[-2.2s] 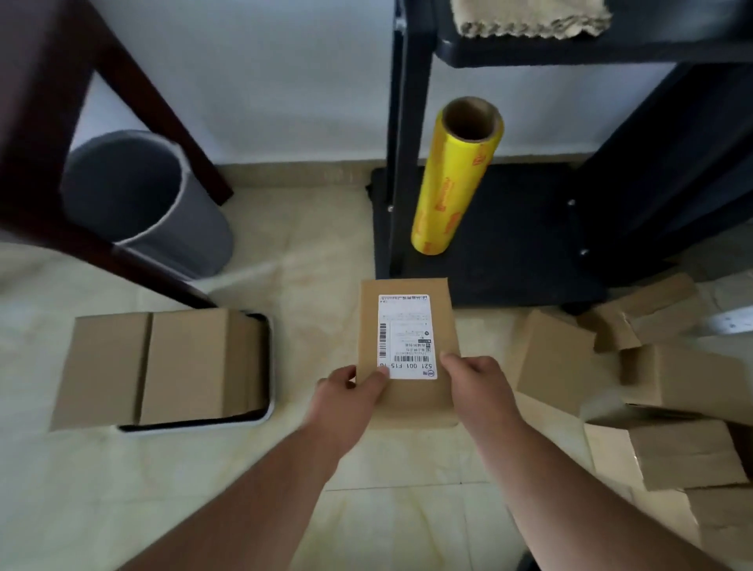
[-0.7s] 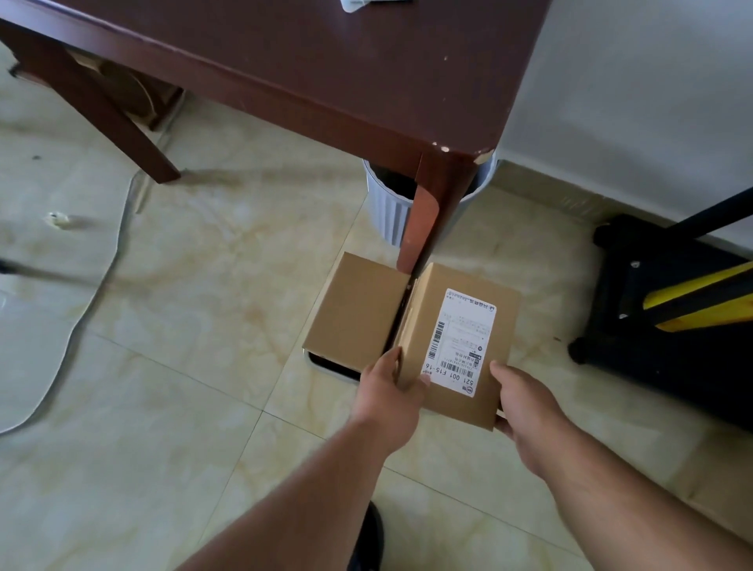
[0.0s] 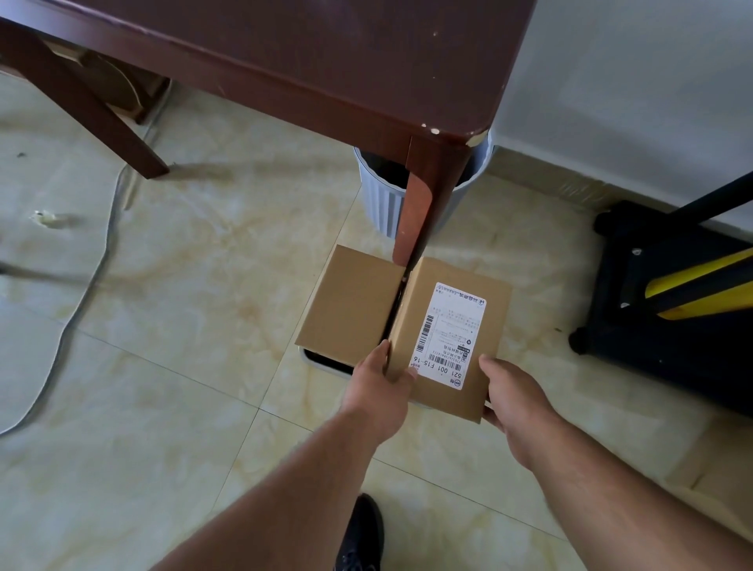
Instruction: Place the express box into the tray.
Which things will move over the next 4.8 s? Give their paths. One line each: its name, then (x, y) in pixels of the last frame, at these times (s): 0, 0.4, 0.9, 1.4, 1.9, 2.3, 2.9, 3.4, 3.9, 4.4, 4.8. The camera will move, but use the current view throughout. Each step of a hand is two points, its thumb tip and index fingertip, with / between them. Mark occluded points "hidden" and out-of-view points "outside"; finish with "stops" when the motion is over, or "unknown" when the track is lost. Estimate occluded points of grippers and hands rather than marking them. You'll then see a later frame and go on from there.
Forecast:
cardboard box with white shipping label: (451, 338) (447, 338) (435, 338) (419, 329) stops
left hand: (415, 363)/(391, 339) (405, 366)/(380, 335) (399, 364)/(370, 332) (636, 422)/(577, 369) outside outside outside outside outside outside outside
right hand: (483, 359)/(466, 370) (480, 360)/(463, 369) (508, 369)/(496, 376) (661, 441)/(637, 439) outside outside outside outside outside outside outside

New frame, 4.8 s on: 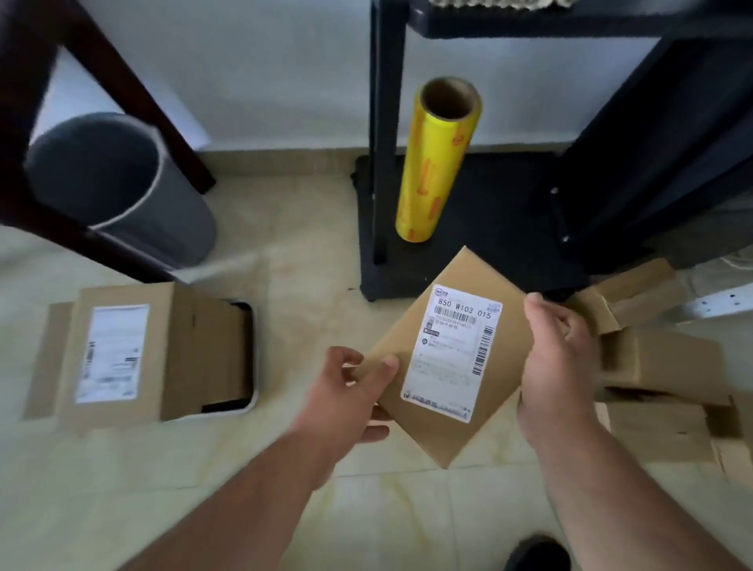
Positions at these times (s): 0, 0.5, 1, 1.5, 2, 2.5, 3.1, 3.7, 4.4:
cardboard box with white shipping label: (451, 356) (205, 291) outside outside (15, 356) (31, 358) (22, 355) (9, 358) outside
left hand: (392, 357)/(372, 358) (3, 336)/(46, 315) outside outside outside outside outside outside outside
right hand: (528, 292)/(527, 303) (108, 193)/(236, 180) outside outside outside outside/(2, 385) outside (56, 363)/(68, 343) (115, 393)/(104, 393)

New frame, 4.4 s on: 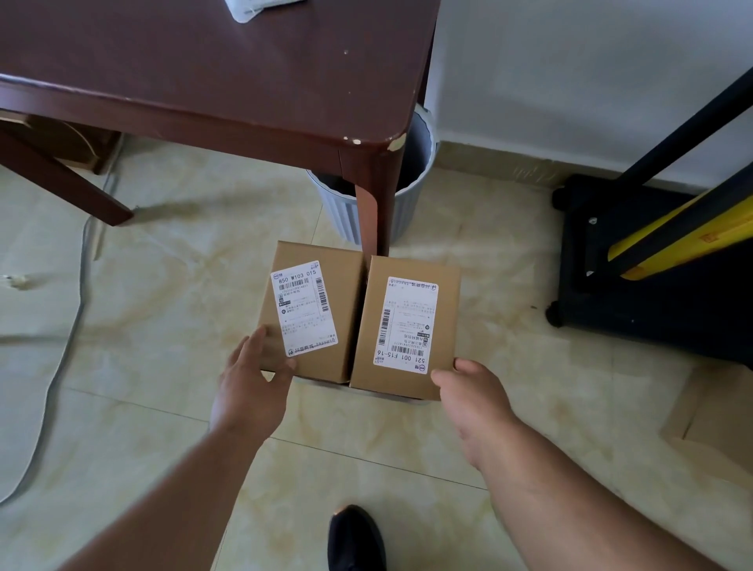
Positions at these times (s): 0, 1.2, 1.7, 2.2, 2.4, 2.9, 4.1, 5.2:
cardboard box with white shipping label: (407, 327) (387, 323) stops
plain taped cardboard box: outside outside outside outside outside outside (583, 349) (444, 322)
left hand: (289, 356)/(262, 322) outside/(707, 387) outside outside outside outside (582, 385)/(556, 382) (409, 382)/(406, 387)
right hand: (439, 376)/(429, 373) outside outside outside outside outside (745, 344)/(719, 363) (477, 256)/(466, 236)

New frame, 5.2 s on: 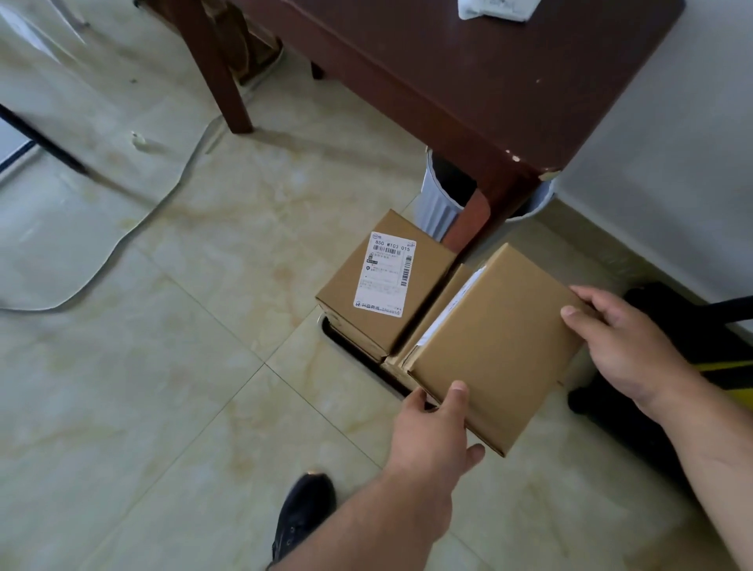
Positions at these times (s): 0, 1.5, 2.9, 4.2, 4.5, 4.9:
plain taped cardboard box: (500, 347) (502, 321) stops
plain brown cardboard box: hidden hidden outside outside outside (602, 167)
left hand: (459, 379)/(448, 383) (626, 485)/(572, 452) outside outside outside (490, 173)/(489, 178)
right hand: (564, 305)/(559, 284) (645, 407)/(618, 400) outside outside outside (652, 291)/(697, 255)

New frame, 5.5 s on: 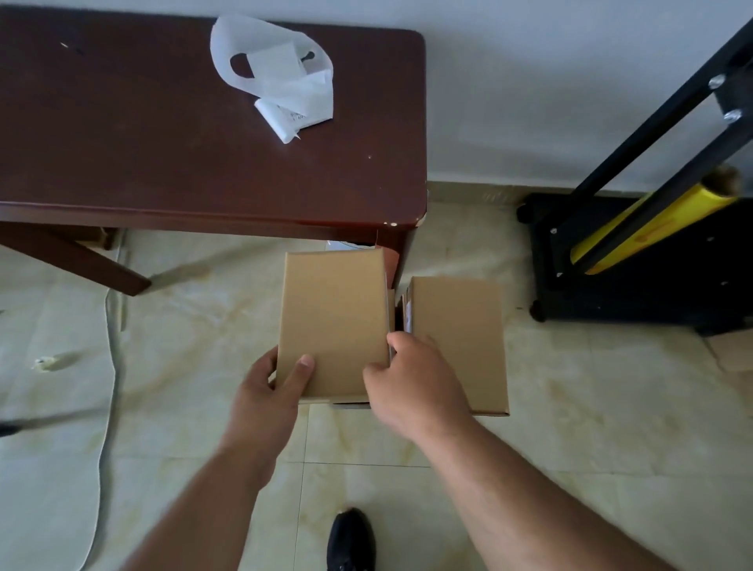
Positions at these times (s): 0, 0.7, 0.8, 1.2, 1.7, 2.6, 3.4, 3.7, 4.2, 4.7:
plain taped cardboard box: (459, 341) (459, 341) (459, 341) (459, 341) (454, 349) (443, 342) stops
plain brown cardboard box: (335, 325) (355, 328) (356, 329) (358, 329) (354, 340) stops
left hand: (305, 354)/(299, 343) (332, 354)/(324, 340) (333, 355)/(325, 340) (331, 345)/(309, 330) (330, 360)/(316, 347) (329, 358)/(294, 335) (683, 435)/(623, 384) outside/(744, 419) outside outside
right hand: (380, 363)/(386, 363) (387, 363)/(397, 361) (387, 364)/(398, 364) (420, 366)/(427, 336) (503, 392)/(517, 393) (500, 398)/(501, 397) (716, 453)/(700, 445) outside outside outside

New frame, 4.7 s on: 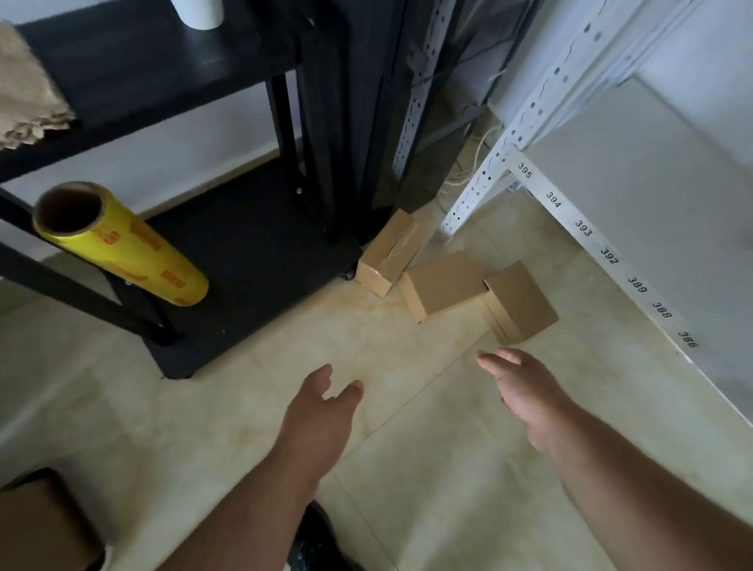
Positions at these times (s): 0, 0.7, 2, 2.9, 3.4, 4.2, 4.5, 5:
plain brown cardboard box: (518, 303) (516, 301) (502, 356) outside outside outside outside outside
left hand: (354, 373)/(325, 356) (470, 331)/(443, 330) (501, 359)/(481, 353) outside outside unknown
right hand: (476, 349)/(495, 346) (524, 307)/(541, 305) (524, 337)/(531, 348) outside outside unknown

